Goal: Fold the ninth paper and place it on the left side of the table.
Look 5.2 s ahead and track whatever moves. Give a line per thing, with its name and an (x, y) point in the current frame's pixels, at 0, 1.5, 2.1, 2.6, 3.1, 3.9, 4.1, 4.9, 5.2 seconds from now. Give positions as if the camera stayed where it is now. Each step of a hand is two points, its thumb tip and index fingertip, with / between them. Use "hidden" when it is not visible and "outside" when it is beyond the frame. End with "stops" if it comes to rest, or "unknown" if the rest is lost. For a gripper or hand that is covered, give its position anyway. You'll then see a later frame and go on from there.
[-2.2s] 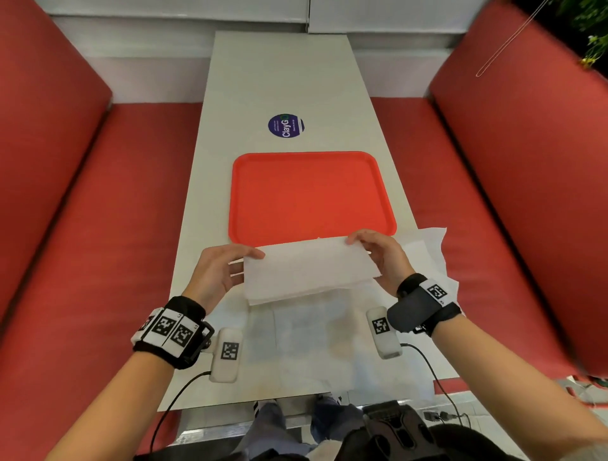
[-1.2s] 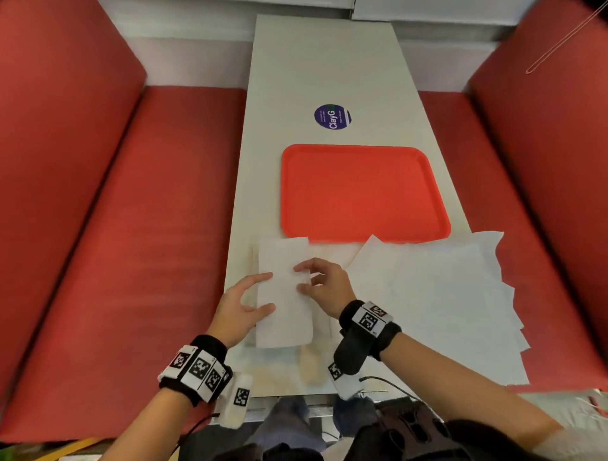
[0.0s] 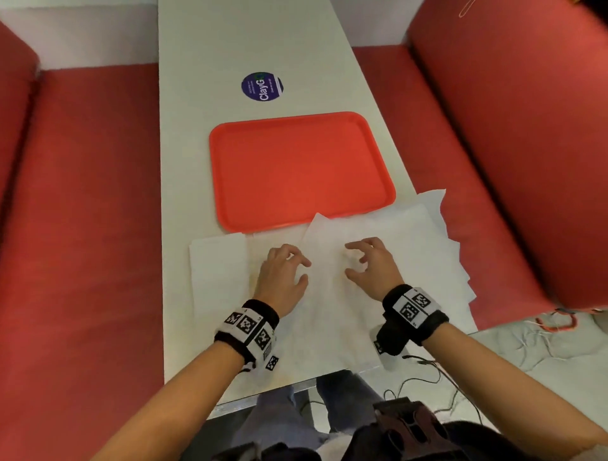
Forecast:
white paper sheet: hidden (326, 256) (312, 257) (276, 270) (221, 294) (211, 295) (216, 293) (232, 277) (232, 277)
left hand: (305, 275)/(309, 265) (294, 259)/(291, 251) (238, 267)/(262, 250) (248, 286)/(254, 265) (212, 310)/(217, 291) (208, 305)/(199, 276) (214, 309)/(205, 282) (311, 263)/(315, 254) (375, 269)/(366, 245)
right hand: (346, 270)/(346, 246) (355, 239)/(351, 237) (353, 234)/(341, 230) (313, 216)/(303, 210) (249, 276)/(256, 268) (237, 279)/(232, 253) (240, 287)/(237, 255) (397, 272)/(404, 244) (415, 287)/(422, 254)

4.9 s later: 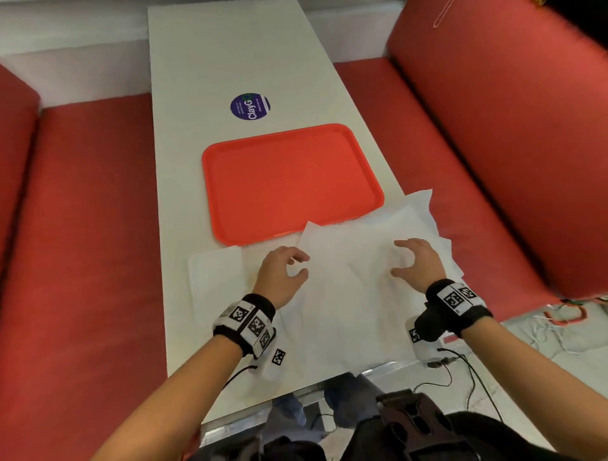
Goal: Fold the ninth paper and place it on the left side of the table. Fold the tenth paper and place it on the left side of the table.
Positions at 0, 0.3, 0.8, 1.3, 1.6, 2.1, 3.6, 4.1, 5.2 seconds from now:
white paper sheet: hidden (381, 279) (381, 279) (360, 263) (334, 270) (328, 271) (219, 304) (211, 278) (211, 278)
left hand: (305, 270)/(308, 260) (368, 271)/(359, 248) (380, 268)/(361, 256) (344, 238)/(345, 229) (322, 283)/(321, 278) (316, 273)/(316, 266) (205, 321)/(197, 290) (268, 286)/(269, 274) (310, 253)/(322, 255)
right hand: (391, 273)/(396, 245) (410, 286)/(414, 254) (416, 279)/(419, 249) (398, 249)/(396, 231) (371, 254)/(368, 255) (350, 252)/(351, 252) (236, 293)/(244, 293) (328, 272)/(335, 267) (364, 263)/(380, 221)

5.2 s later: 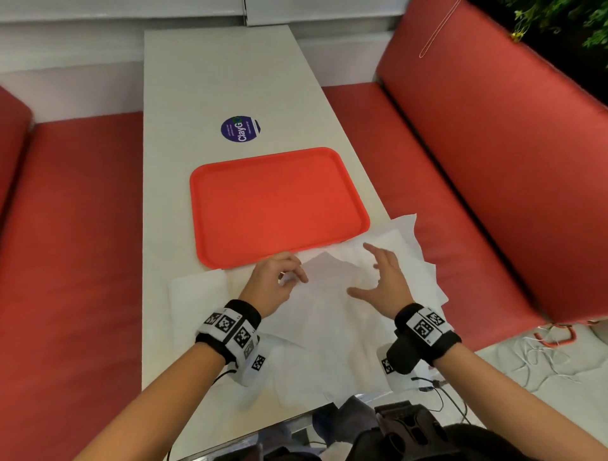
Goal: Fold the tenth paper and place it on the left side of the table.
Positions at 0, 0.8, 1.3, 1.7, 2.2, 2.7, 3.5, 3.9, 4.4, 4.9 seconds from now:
white paper sheet: (318, 299) (319, 271) (304, 282) (235, 327) (201, 331) (201, 331) (201, 331) (201, 331) (201, 331) hidden
white paper sheet: hidden hidden hidden hidden hidden hidden (384, 306) (397, 297) (303, 216) (266, 208)
left hand: (292, 279)/(304, 282) (244, 247)/(288, 274) (282, 287)/(277, 270) (214, 333)/(212, 306) (189, 335)/(182, 307) (238, 310)/(244, 302) (360, 285)/(357, 269) (380, 273)/(380, 257) (270, 220)/(257, 185) (257, 189)/(193, 149)
right hand: (348, 289)/(363, 247) (333, 257)/(333, 259) (306, 275)/(304, 261) (247, 294)/(254, 301) (216, 305)/(225, 310) (286, 296)/(297, 300) (388, 310)/(411, 284) (398, 272)/(438, 234) (323, 205)/(331, 210) (268, 170)/(268, 194)

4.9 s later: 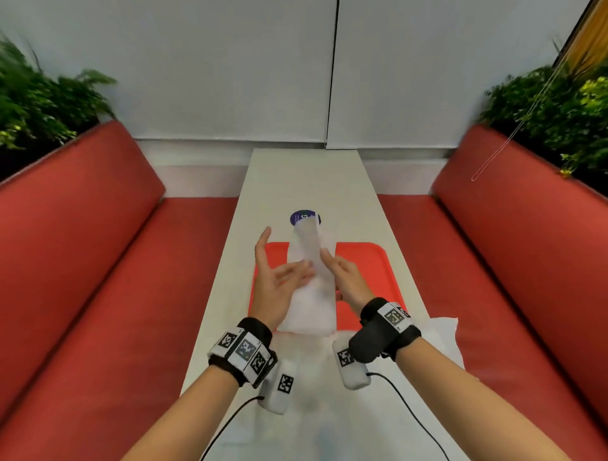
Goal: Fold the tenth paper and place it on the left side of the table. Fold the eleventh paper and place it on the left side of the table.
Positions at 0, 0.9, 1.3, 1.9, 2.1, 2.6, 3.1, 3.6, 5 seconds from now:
white paper sheet: (311, 278) (233, 379) (235, 378) (235, 378) (235, 378) (235, 378) (235, 378) (235, 378) hidden
white paper sheet: hidden hidden hidden (360, 403) (360, 403) (356, 380) (357, 365) (362, 375) (234, 381)
left hand: (307, 263)/(271, 230) (220, 381)/(225, 350) (228, 373)/(235, 350) (350, 396)/(335, 350) (351, 405)/(333, 363) (336, 373)/(333, 358) (336, 357)/(336, 349) (358, 354)/(356, 355) (231, 381)/(227, 357)
right hand: (317, 251)/(314, 269) (253, 366)/(260, 350) (266, 366)/(279, 348) (370, 408)/(386, 366) (371, 411)/(380, 382) (377, 353)/(378, 358) (385, 356)/(386, 352) (359, 394)/(353, 356) (252, 382)/(254, 353)

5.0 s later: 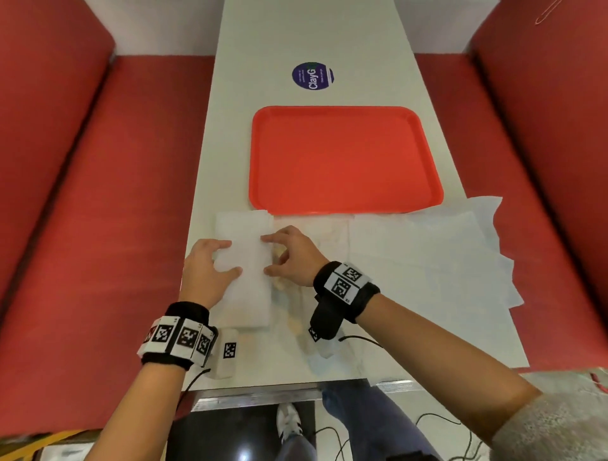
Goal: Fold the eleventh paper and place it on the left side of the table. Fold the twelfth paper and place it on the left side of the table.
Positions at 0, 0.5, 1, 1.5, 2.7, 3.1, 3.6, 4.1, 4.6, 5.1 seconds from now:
white paper sheet: hidden (388, 297) (409, 261) (423, 266) (384, 282) (265, 270) (245, 268) (244, 262) stops
left hand: (240, 269)/(231, 243) (354, 275)/(351, 254) (360, 252)/(362, 245) (394, 254)/(365, 195) (367, 270)/(372, 273) (249, 262)/(226, 240) (235, 267)/(235, 254) (340, 274)/(343, 263) (384, 297)/(381, 260) (390, 284)/(399, 269)
right hand: (265, 270)/(264, 239) (426, 280)/(437, 265) (436, 259)/(453, 232) (445, 254)/(457, 213) (417, 234)/(419, 213) (287, 265)/(295, 254) (265, 270)/(261, 245) (372, 277)/(376, 255) (427, 310)/(437, 258) (434, 308)/(448, 276)

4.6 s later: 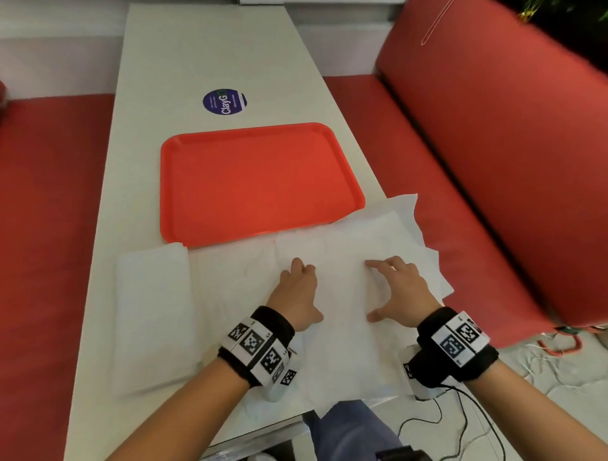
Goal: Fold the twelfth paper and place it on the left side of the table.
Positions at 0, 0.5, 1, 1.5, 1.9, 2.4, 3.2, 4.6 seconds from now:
white paper sheet: (347, 318) (348, 322) (299, 294) (247, 312) (222, 354) (164, 360) (150, 318) (150, 318)
left hand: (319, 314)/(312, 275) (318, 300)/(325, 282) (251, 290)/(253, 263) (185, 336)/(196, 332) (106, 385)/(125, 387) (138, 419)/(138, 391) (149, 346)/(148, 354) (283, 278)/(284, 251)
right hand: (366, 318)/(367, 262) (370, 314)/(378, 278) (342, 296)/(340, 268) (300, 283)/(294, 264) (285, 279)/(276, 288) (191, 299)/(180, 281) (191, 275)/(179, 249) (361, 274)/(383, 237)

